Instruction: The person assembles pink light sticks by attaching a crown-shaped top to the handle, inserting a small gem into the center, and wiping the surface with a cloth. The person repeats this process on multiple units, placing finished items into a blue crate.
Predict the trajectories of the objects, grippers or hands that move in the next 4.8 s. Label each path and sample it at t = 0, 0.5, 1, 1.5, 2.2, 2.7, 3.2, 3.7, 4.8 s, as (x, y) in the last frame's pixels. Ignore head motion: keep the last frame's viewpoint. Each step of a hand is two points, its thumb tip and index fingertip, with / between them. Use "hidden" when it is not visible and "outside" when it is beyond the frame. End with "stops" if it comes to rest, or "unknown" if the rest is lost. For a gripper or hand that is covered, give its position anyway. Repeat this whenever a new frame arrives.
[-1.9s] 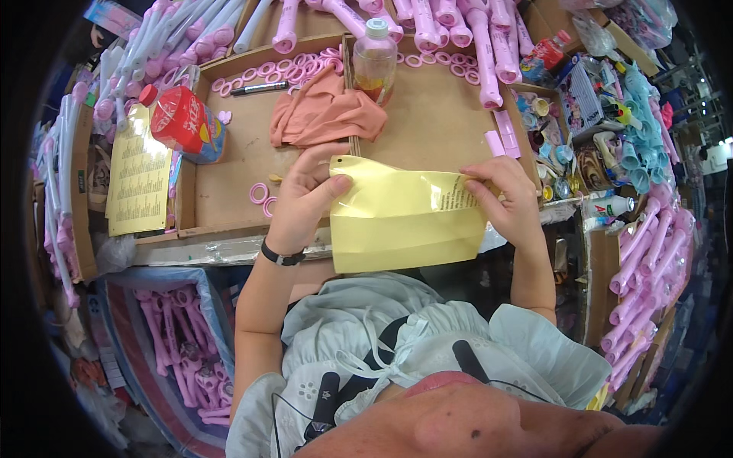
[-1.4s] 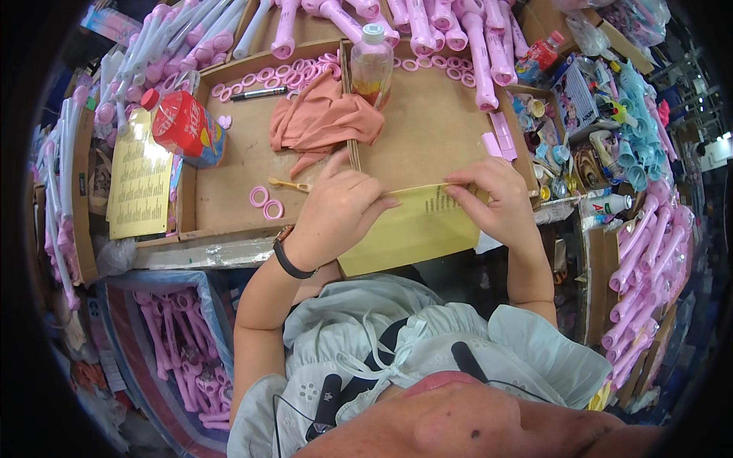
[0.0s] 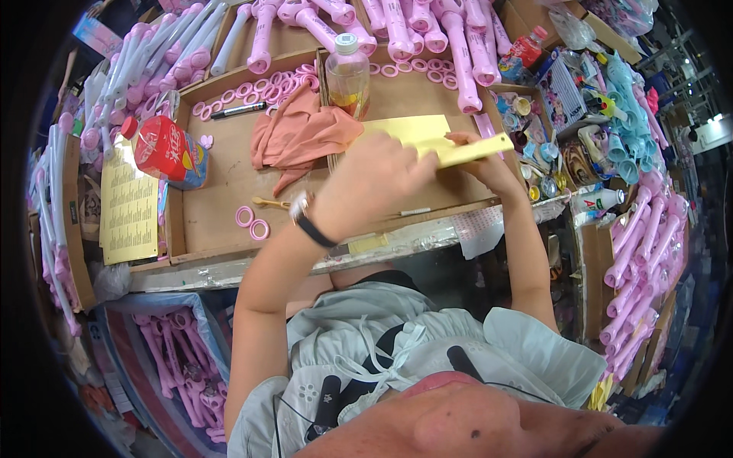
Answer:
yellow sticker sheet, mostly empty: (424, 137) (423, 153) (411, 153) (416, 152) (416, 152) (416, 152) (409, 147) (411, 142) (411, 157)
clear bottle with white cap: (347, 78) (347, 78) (347, 78) (390, 53) (394, 102) (388, 101) (458, 72) (470, 70) (423, 92)
left hand: (407, 177)/(420, 161) (406, 144)/(400, 131) (409, 202)/(410, 163) (411, 194)/(415, 162) (402, 191)/(396, 167) (406, 191)/(400, 165) (397, 163)/(390, 98) (390, 116)/(389, 113) (373, 127)/(371, 123)
right hand: (457, 154)/(449, 139) (459, 154)/(464, 163) (429, 104)/(446, 80) (383, 61)/(399, 29) (431, 116)/(436, 91) (390, 125)/(397, 76) (443, 77)/(473, 62) (455, 73)/(484, 59) (432, 84)/(432, 77)

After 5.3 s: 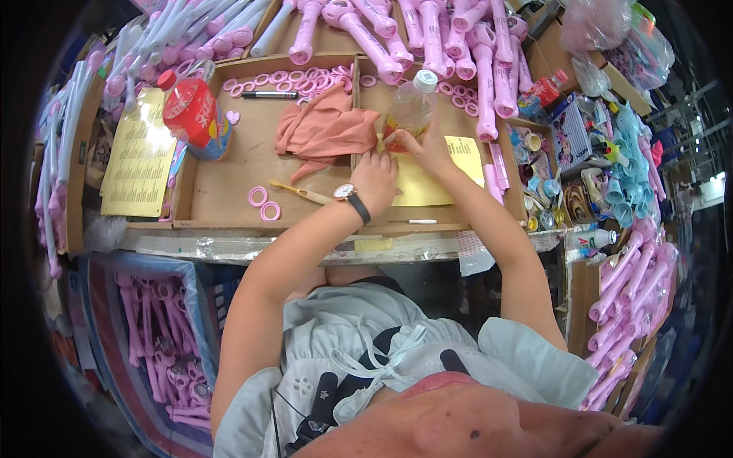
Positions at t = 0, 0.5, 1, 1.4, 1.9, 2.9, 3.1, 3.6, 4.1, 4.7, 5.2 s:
salmon-orange cloth: (325, 128) (325, 128) (325, 128) (325, 128) (325, 128) (310, 124) (338, 157) (292, 132) (291, 254) (322, 304) (328, 313)
pink light stick with silver crown: hidden hidden hidden hidden hidden (267, 196) (297, 201) (326, 174) (290, 176) (225, 230) (228, 246)
left hand: (398, 192)/(391, 157) (397, 220)/(395, 193) (187, 367)/(196, 363) (253, 376)/(250, 377) (258, 368)/(253, 364) (294, 247)/(274, 210) (322, 247)/(292, 209) (278, 266)/(300, 244) (268, 264)/(275, 242) (173, 227)/(210, 196) (164, 242)/(205, 185)
right hand: (395, 134)/(417, 102) (440, 166)/(453, 142) (454, 150)/(462, 131) (475, 148)/(484, 143) (404, 158)/(402, 150) (329, 142)/(312, 139) (286, 167)/(314, 131) (318, 111)/(321, 102) (277, 275)/(275, 240) (329, 321)/(312, 279) (330, 332)/(305, 305)

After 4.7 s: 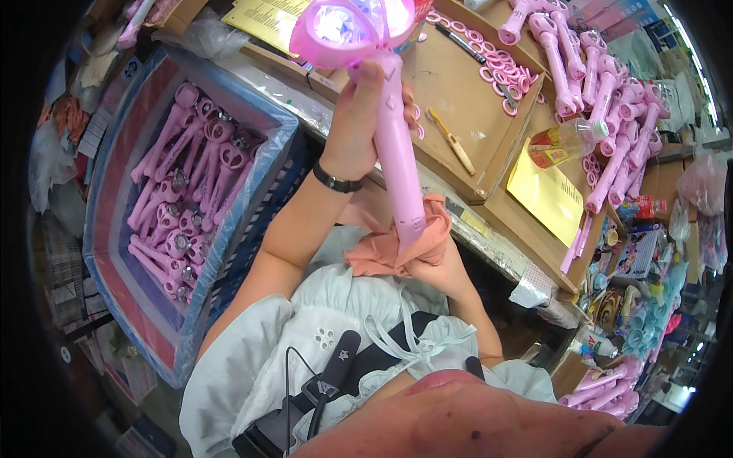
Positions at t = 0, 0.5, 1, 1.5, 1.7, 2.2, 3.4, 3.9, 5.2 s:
salmon-orange cloth: (401, 243) (407, 255) (404, 257) (404, 257) (405, 265) (437, 249) (466, 187) (472, 141) (475, 149)
pink light stick with silver crown: (389, 114) (380, 130) (386, 134) (385, 135) (373, 137) (355, 126) (390, 153) (399, 182) (415, 182)
left hand: (362, 68)/(401, 76) (312, 76)/(398, 63) (352, 113)/(409, 109) (342, 118)/(407, 104) (299, 79)/(378, 61) (276, 62)/(366, 45) (377, 94)/(430, 129) (407, 163)/(422, 140) (431, 210)/(405, 129)
right hand: (405, 262)/(411, 215) (401, 272)/(395, 233) (387, 268)/(395, 231) (388, 267)/(396, 228) (438, 248)/(405, 230) (452, 258)/(436, 229) (444, 220)/(432, 214) (472, 128)/(452, 114) (471, 152)/(461, 127)

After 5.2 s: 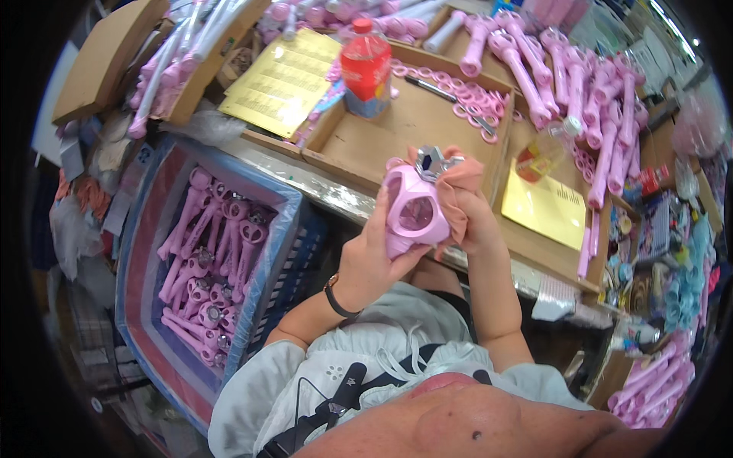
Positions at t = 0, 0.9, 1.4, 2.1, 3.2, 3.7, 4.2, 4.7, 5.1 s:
salmon-orange cloth: (455, 185) (455, 210) (451, 227) (457, 221) (458, 136) stops
pink light stick with silver crown: (403, 229) (389, 238) (393, 230) (384, 250) (396, 242) (408, 243) stops
scraper blade with yellowish taped handle: (476, 251) (476, 251) (476, 251) (476, 251) (463, 267) (454, 236) (456, 240) (469, 231) (464, 239)
left hand: (426, 250)/(383, 185) (377, 224)/(385, 190) (386, 229)/(365, 182) (357, 220)/(402, 216) (387, 209)/(408, 214) (417, 231)/(412, 208) (420, 234)/(411, 205) stops
right hand: (448, 190)/(437, 170) (457, 199)/(442, 183) (403, 216)/(440, 180) (427, 205)/(424, 187) (470, 275)/(472, 261) (455, 242)/(457, 230) (463, 238)/(468, 230) stops

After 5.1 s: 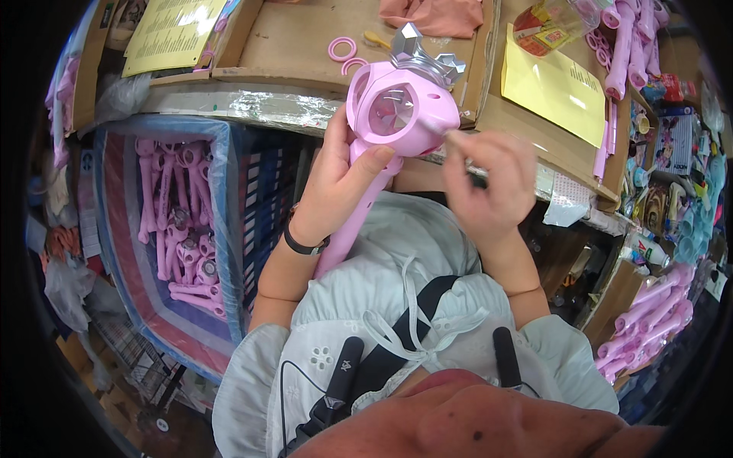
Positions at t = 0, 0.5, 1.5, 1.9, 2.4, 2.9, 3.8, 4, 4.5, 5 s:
pink light stick with silver crown: (376, 158) (375, 158) (365, 155) (346, 156) (323, 136) (317, 135) (345, 144) (333, 143) (309, 152) (334, 149)
scraper blade with yellowish taped handle: (456, 144) (461, 134) (535, 103) (550, 177) (582, 235) (572, 231) (491, 155) (492, 157) (504, 160) (504, 160)
left hand: (387, 147)/(372, 104) (387, 147)/(370, 103) (350, 133)/(366, 107) (293, 118)/(363, 117) (283, 108)/(341, 119) (275, 103)/(351, 116) (304, 105)/(363, 107) (286, 99)/(356, 99) (265, 121)/(348, 111) (298, 108)/(356, 116)
right hand: (450, 149)/(456, 135) (458, 146)/(467, 133) (545, 105)/(545, 85) (560, 163)/(552, 161) (598, 229)/(591, 228) (580, 230)/(575, 229) (489, 161)/(497, 155) (498, 166)/(501, 158) (497, 109)/(502, 129) (556, 162)/(552, 152)

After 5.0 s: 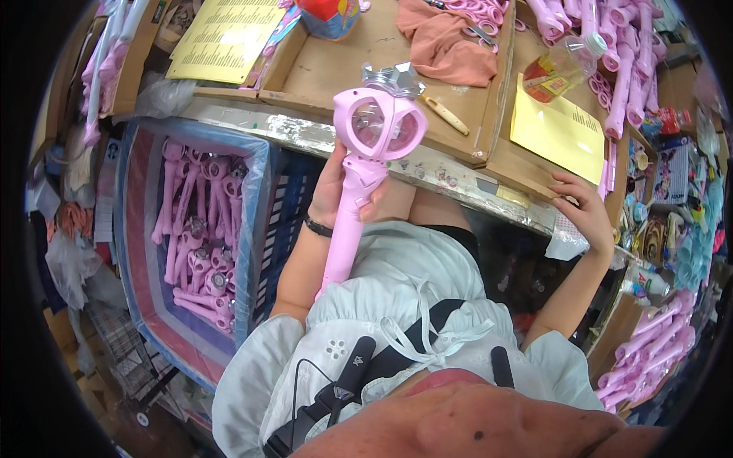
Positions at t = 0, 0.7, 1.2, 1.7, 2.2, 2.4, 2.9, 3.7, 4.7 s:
pink light stick with silver crown: (363, 177) (373, 174) (386, 176) (388, 180) (393, 180) (394, 180) (395, 172) (346, 98) (382, 133)
thin metal pick with white handle: hidden (413, 170) (435, 178) (438, 180) (436, 173) (438, 174) (434, 173) (416, 205) (436, 221)
left hand: (335, 138)/(385, 150) (343, 132)/(394, 154) (363, 137)/(398, 158) (397, 166)/(391, 143) (407, 184)/(366, 122) (409, 185)/(367, 116) (404, 181)/(367, 120) (296, 94)/(361, 65) (402, 152)/(380, 106)
right hand: (557, 199)/(554, 190) (429, 187)/(420, 173) (429, 183)/(435, 170) (437, 182)/(445, 177) (438, 177)/(440, 172) (442, 168)/(437, 177) (436, 172)/(431, 175) (383, 224)/(407, 200) (394, 235)/(429, 217)

